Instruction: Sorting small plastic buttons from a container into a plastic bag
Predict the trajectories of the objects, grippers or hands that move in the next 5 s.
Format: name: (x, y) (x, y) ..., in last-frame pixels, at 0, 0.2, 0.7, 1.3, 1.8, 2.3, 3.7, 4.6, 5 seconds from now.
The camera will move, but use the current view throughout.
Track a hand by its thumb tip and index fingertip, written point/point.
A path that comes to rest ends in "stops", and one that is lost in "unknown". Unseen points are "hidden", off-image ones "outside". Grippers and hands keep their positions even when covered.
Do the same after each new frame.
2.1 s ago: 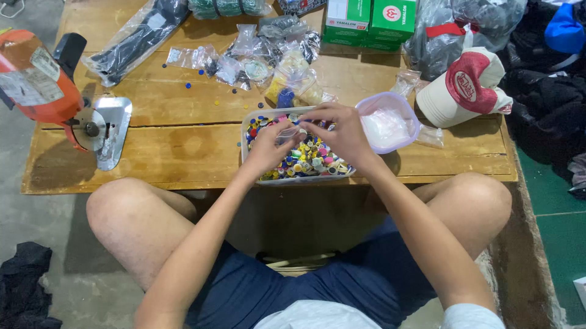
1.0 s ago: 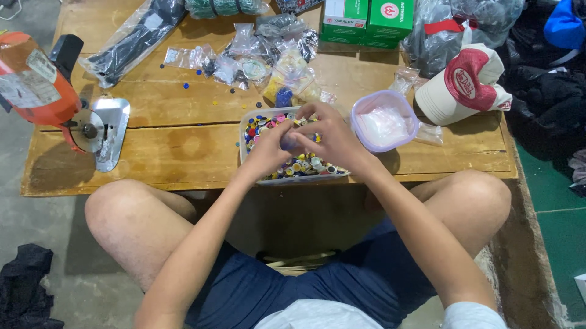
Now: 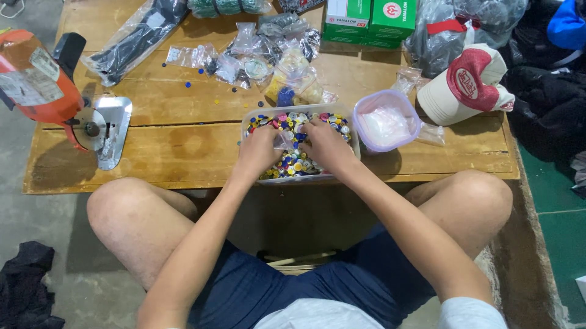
small clear plastic bag: (283, 142) (285, 143) (285, 140) (276, 126) (281, 130) (279, 128) (274, 122) (274, 123) (280, 129)
left hand: (279, 150)/(282, 142) (282, 152)/(284, 142) (286, 151)/(285, 144) (290, 131)/(291, 125) (294, 134)/(295, 128) (294, 127)/(293, 122) (287, 123)/(286, 119) (283, 125)/(288, 118) (289, 129)/(294, 126)
right hand: (303, 145)/(303, 132) (300, 146)/(298, 133) (298, 146)/(295, 137) (297, 135)/(291, 126) (302, 136)/(293, 122) (301, 132)/(294, 119) (297, 131)/(291, 120) stops

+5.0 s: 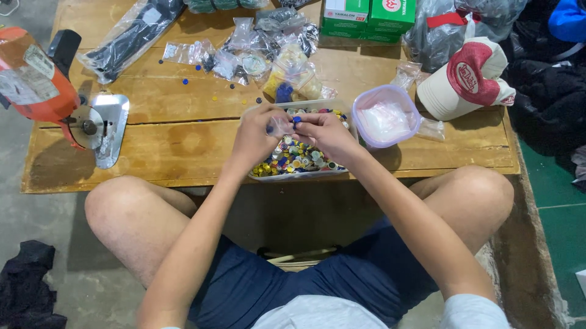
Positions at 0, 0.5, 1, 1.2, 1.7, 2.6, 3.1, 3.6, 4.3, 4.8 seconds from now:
small clear plastic bag: (278, 125) (276, 122) (274, 122) (276, 124) (275, 120) (287, 134) (293, 121) (296, 124) (294, 126) (294, 128)
left hand: (287, 126)/(292, 122) (288, 125)/(288, 122) (285, 118)/(288, 116) (289, 117)/(292, 115) (291, 126)/(279, 123) (292, 146)/(288, 125) (301, 131)/(302, 118) (298, 118)/(308, 113) (300, 123)/(308, 115) (303, 136)/(310, 123)
right hand: (296, 127)/(290, 119) (293, 127)/(287, 120) (296, 126)/(291, 119) (296, 126)/(291, 119) (308, 119)/(299, 109) (297, 127)/(290, 115) (307, 119)/(300, 100) (306, 113)/(302, 93) (306, 125)/(297, 97) (308, 129)/(300, 98)

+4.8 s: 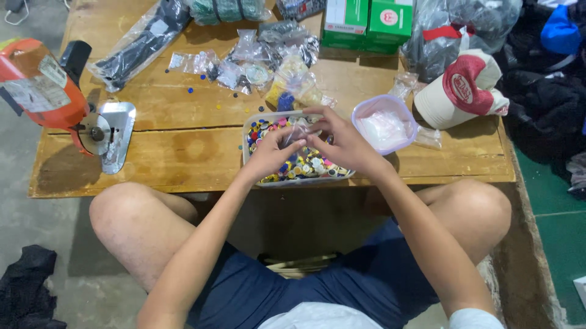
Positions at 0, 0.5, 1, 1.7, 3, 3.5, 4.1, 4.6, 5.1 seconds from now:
small clear plastic bag: (295, 137) (294, 136) (297, 126) (275, 109) (275, 127) (283, 136) (284, 135) (286, 137) (289, 141)
left hand: (304, 145)/(310, 132) (291, 132)/(305, 131) (311, 122)/(309, 111) (275, 94)/(284, 95) (279, 136)/(276, 123) (278, 144)/(285, 129) (287, 138)/(293, 124) (281, 142)/(292, 129) (287, 146)/(296, 130)
right hand: (309, 137)/(301, 108) (307, 134)/(297, 108) (310, 122)/(293, 87) (314, 134)/(314, 127) (314, 139)/(309, 133) (317, 134)/(312, 129) (311, 135)/(304, 125) (313, 139)/(312, 132) (310, 135)/(310, 122)

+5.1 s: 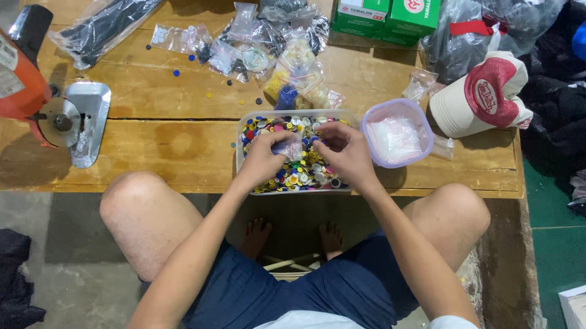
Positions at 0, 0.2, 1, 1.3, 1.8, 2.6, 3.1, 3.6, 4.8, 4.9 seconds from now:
small clear plastic bag: (288, 148) (291, 150) (293, 150) (292, 149) (292, 152) (306, 173) (309, 172) (274, 133) (285, 145) (284, 145)
left hand: (285, 153)/(297, 136) (292, 155)/(303, 140) (302, 156)/(302, 138) (298, 154)/(299, 136) (298, 159)/(301, 140) (324, 174)/(331, 151) (322, 175)/(336, 151) (293, 137)/(286, 117) (300, 149)/(298, 134) (301, 152)/(297, 132)
right hand: (313, 145)/(314, 130) (316, 146)/(307, 137) (310, 143)/(309, 134) (310, 147)/(303, 144) (309, 147)/(299, 136) (318, 160)/(316, 153) (301, 165)/(314, 154) (326, 140)/(327, 128) (310, 142)/(303, 134) (312, 143)/(305, 134)

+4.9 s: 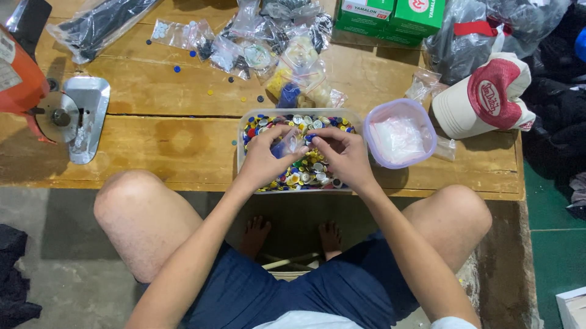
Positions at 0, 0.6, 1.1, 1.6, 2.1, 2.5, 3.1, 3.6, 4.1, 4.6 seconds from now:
small clear plastic bag: (287, 143) (291, 150) (283, 144) (285, 159) (294, 166) (292, 162) (285, 158) (284, 167) (286, 162) (283, 159)
left hand: (304, 150)/(300, 130) (302, 157)/(304, 133) (298, 158)/(290, 137) (285, 166)/(299, 148) (289, 171)/(303, 160) (290, 165)/(303, 153) (285, 161)/(295, 154) (281, 172)/(292, 162) (283, 167)/(299, 158) (292, 160)/(298, 156)
right hand: (315, 142)/(308, 132) (307, 147)/(299, 135) (313, 172)/(308, 163) (317, 171)/(317, 164) (320, 166)/(322, 163) (318, 172)/(317, 170) (318, 176)/(314, 174) (314, 154)/(313, 149) stops

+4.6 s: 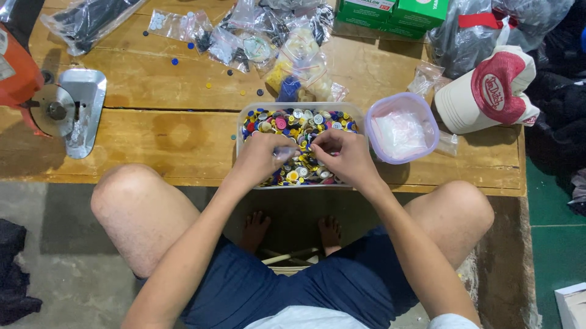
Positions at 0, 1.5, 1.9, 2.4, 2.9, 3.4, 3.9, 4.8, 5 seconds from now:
small clear plastic bag: (283, 154) (276, 144) (287, 147) (289, 152) (292, 152) (303, 144) (281, 132) (286, 136) (291, 145)
left hand: (293, 154)/(299, 151) (297, 144)/(298, 143) (307, 158)/(302, 148) (306, 162)/(303, 147) (307, 167)/(308, 138) (307, 158)/(314, 135) (283, 138)/(279, 131) (285, 148)/(290, 137) (291, 157)/(292, 138)
right hand: (312, 149)/(312, 143) (299, 154)/(299, 138) (308, 139)/(310, 127) (301, 150)/(289, 145) (302, 153)/(298, 142) (319, 135)/(319, 121) (328, 144)/(328, 119) (315, 142)/(309, 135) (306, 151)/(307, 135)

